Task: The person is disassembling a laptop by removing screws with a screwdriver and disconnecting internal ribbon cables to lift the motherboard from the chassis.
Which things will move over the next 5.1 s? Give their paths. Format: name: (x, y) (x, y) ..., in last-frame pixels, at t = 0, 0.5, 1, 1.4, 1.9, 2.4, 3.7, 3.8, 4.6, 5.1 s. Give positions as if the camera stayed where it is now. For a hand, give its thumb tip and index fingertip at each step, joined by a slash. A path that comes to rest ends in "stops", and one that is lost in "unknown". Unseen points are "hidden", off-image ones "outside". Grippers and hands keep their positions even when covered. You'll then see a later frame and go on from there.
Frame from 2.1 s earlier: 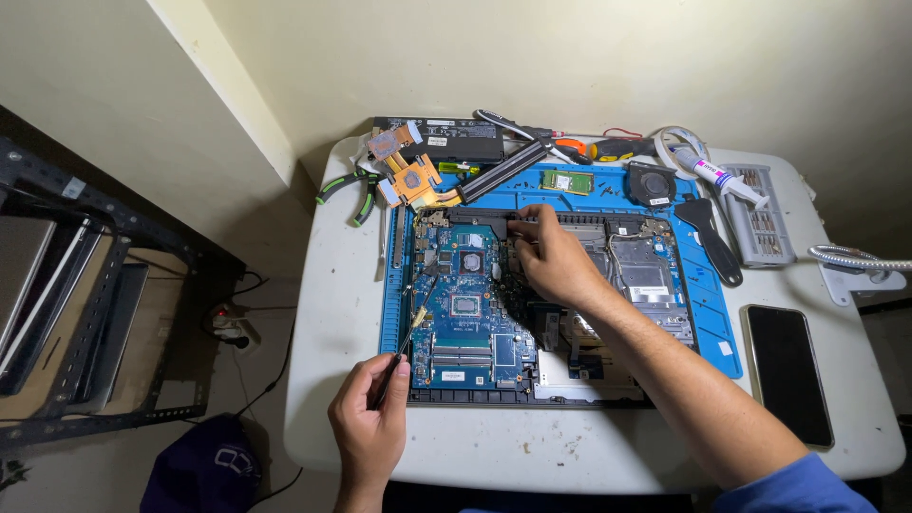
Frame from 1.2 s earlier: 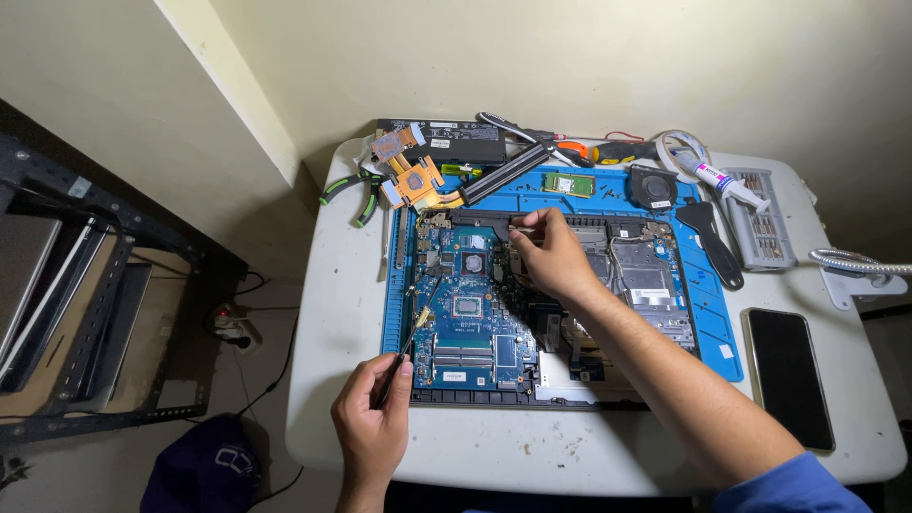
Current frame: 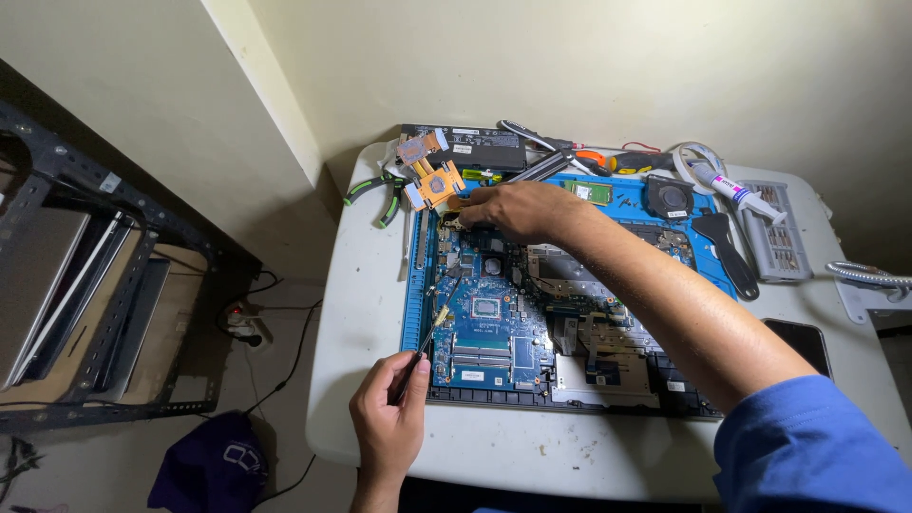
black-handled precision screwdriver: (422, 349) (427, 348) (424, 346) (409, 354) (396, 359) (392, 362) (394, 355) (390, 349) (353, 345) (358, 339)
left hand: (423, 368)/(420, 360) (427, 365)/(423, 359) (424, 367)/(420, 359) (411, 371)/(414, 369) (388, 367)/(417, 381) (380, 364)/(418, 390) (388, 361)/(413, 382) (389, 359)/(414, 369) (356, 363)/(347, 352) (378, 366)/(367, 348)
right hand: (490, 212)/(455, 224) (474, 224)/(457, 213) (478, 225)/(467, 222) (511, 232)/(502, 221) (621, 342)/(625, 333) (578, 411)/(597, 387) (586, 400)/(577, 367) (585, 401)/(577, 365) (639, 409)/(645, 405) (628, 353)/(631, 335)

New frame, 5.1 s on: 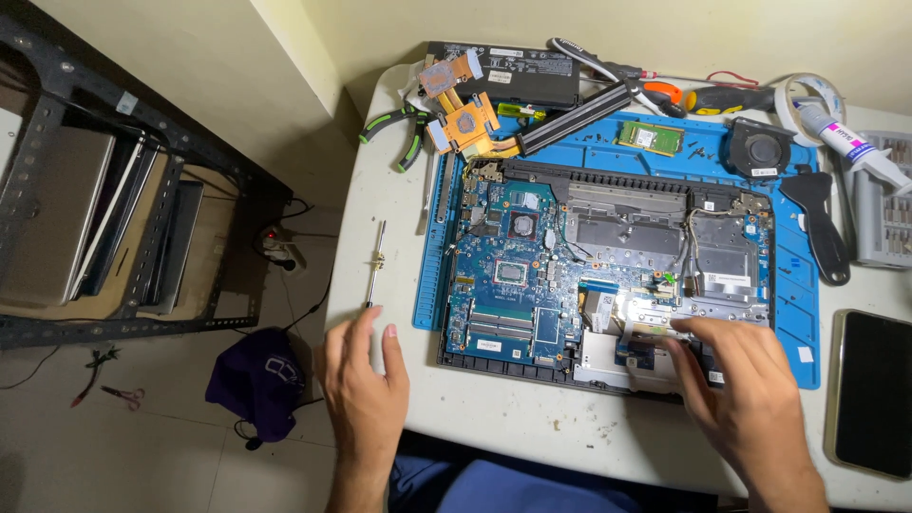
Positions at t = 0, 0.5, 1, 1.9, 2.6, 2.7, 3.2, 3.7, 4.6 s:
left hand: (388, 331)/(379, 310) (447, 354)/(441, 316) (468, 360)/(444, 317) (439, 333)/(445, 314) (448, 328)/(446, 315) (447, 328)/(447, 315) (445, 328)/(449, 317) (442, 327)/(446, 316) (437, 304)/(441, 295)
right hand: (670, 346)/(677, 328) (617, 283)/(608, 258) (626, 294)/(607, 262) (637, 297)/(611, 257) (630, 296)/(607, 262) (632, 295)/(610, 261) (638, 290)/(611, 260) stops

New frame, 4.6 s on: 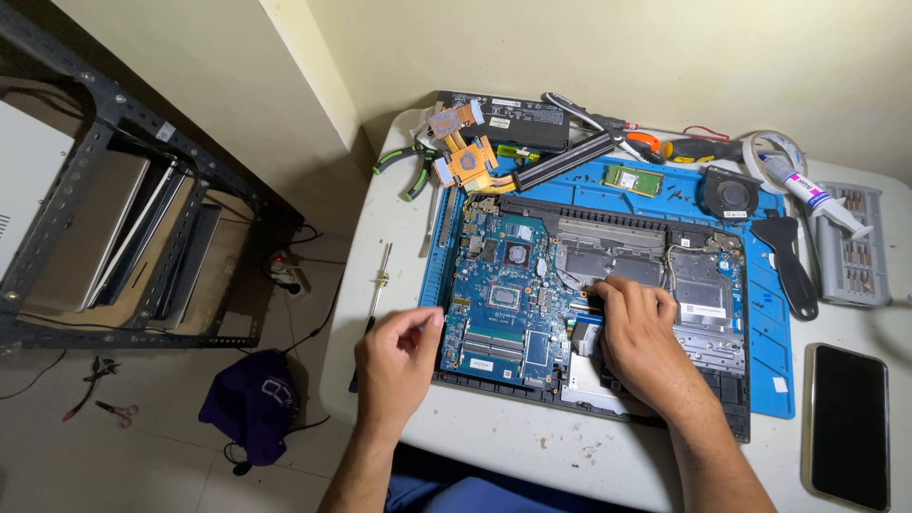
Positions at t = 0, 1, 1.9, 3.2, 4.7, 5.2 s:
blue laptop motherboard: (512, 298) (511, 297) (510, 297) (522, 306) (535, 353) (532, 356)
left hand: (436, 320)/(441, 313) (458, 215)/(460, 213) (457, 218)/(460, 212) (472, 235)/(468, 216) (474, 314)/(465, 286) (458, 327)/(442, 301)
right hand: (623, 321)/(595, 293) (612, 326)/(596, 290) (614, 324)/(595, 292) (632, 328)/(612, 296) (636, 361)/(629, 332) (727, 348)/(750, 319)

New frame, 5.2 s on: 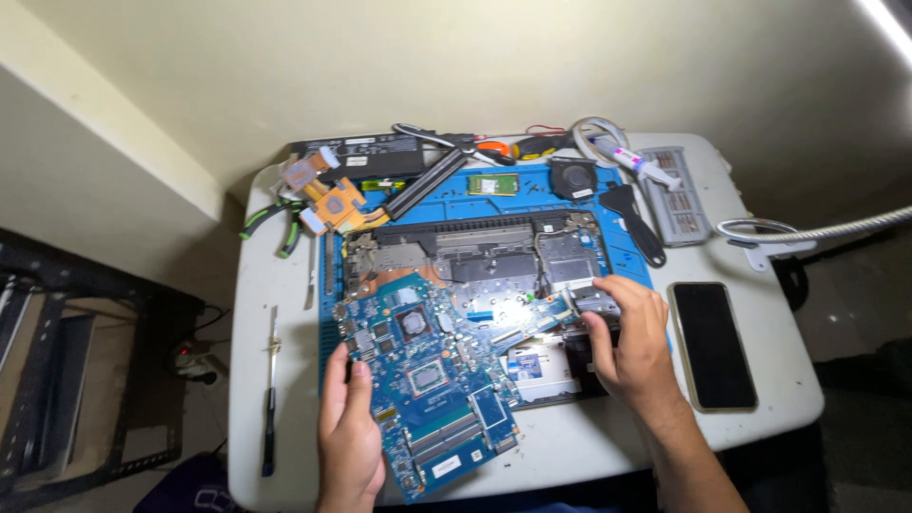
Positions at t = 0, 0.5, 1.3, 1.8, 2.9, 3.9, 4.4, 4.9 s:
blue laptop motherboard: (435, 375) (422, 361) (423, 368) (421, 371) (433, 357) (442, 132) (470, 144) (471, 146)
left hand: (359, 369)/(342, 347) (347, 347)/(329, 331) (348, 352)/(329, 335) (345, 354)/(326, 338) (335, 352)/(317, 319) (370, 100)/(362, 78) (404, 113)/(401, 94) (405, 118)/(404, 99)
right hand: (593, 313)/(601, 283) (627, 299)/(623, 299) (623, 286)/(615, 281) (590, 298)/(586, 282) (619, 413)/(629, 391) (610, 412)/(632, 391) stops

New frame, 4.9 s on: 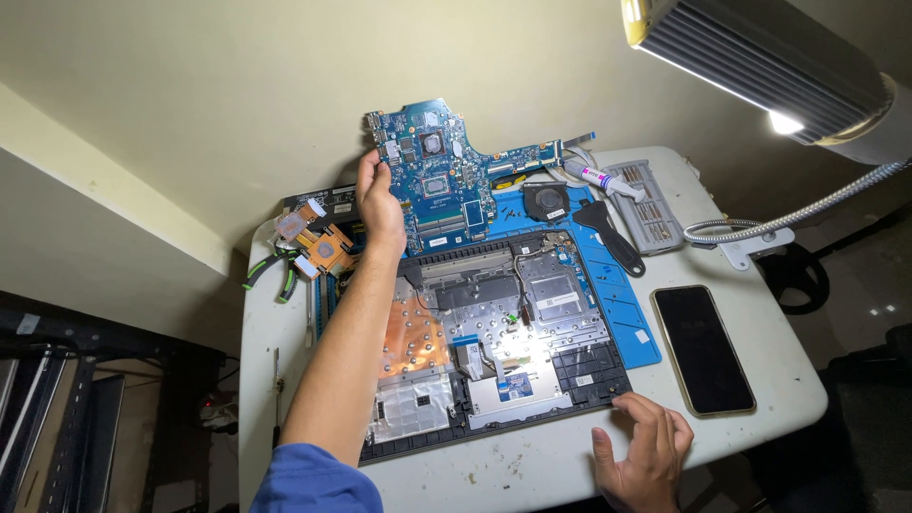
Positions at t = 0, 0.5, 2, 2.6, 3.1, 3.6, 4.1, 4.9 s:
left hand: (381, 166)/(380, 149) (382, 168)/(378, 149) (390, 391)/(391, 390) (284, 444)/(301, 444) (306, 422)/(282, 429) (338, 437)/(323, 432) (346, 396)/(344, 398) (338, 397)/(341, 405)
right hand: (598, 427)/(618, 404) (602, 431)/(621, 404) (564, 418)/(603, 375) (607, 410)/(610, 414) (621, 379)/(613, 415) (598, 325)/(605, 318) (602, 319)/(611, 332) (604, 319)/(611, 332)

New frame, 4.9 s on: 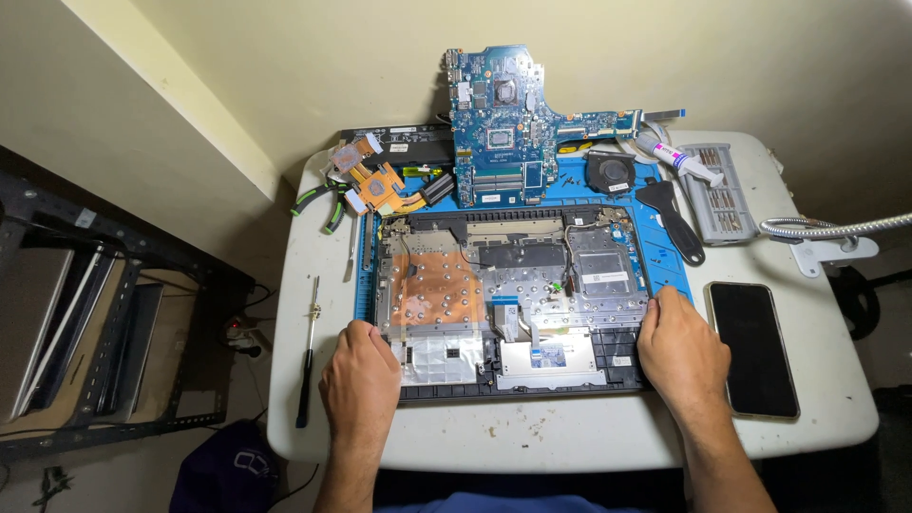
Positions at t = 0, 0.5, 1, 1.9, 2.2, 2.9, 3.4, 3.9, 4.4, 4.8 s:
black-handled precision screwdriver: (309, 349) (309, 349) (310, 355) (490, 310) (572, 265) (594, 214) (622, 215) hidden hidden hidden
left hand: (371, 335)/(372, 344) (373, 341)/(375, 342) (313, 383)/(301, 371) (477, 315)/(480, 297) (554, 260)/(563, 260) (575, 199)/(574, 210) (609, 201)/(604, 211) (618, 200)/(611, 212) (681, 205)/(675, 221) (687, 198)/(672, 215)
right hand: (656, 305)/(660, 321) (653, 315)/(661, 322) (656, 304)/(666, 308) (636, 326)/(655, 290) (637, 332)/(652, 292) (629, 332)/(643, 285) (631, 332)/(656, 282) (633, 330)/(654, 285) stops

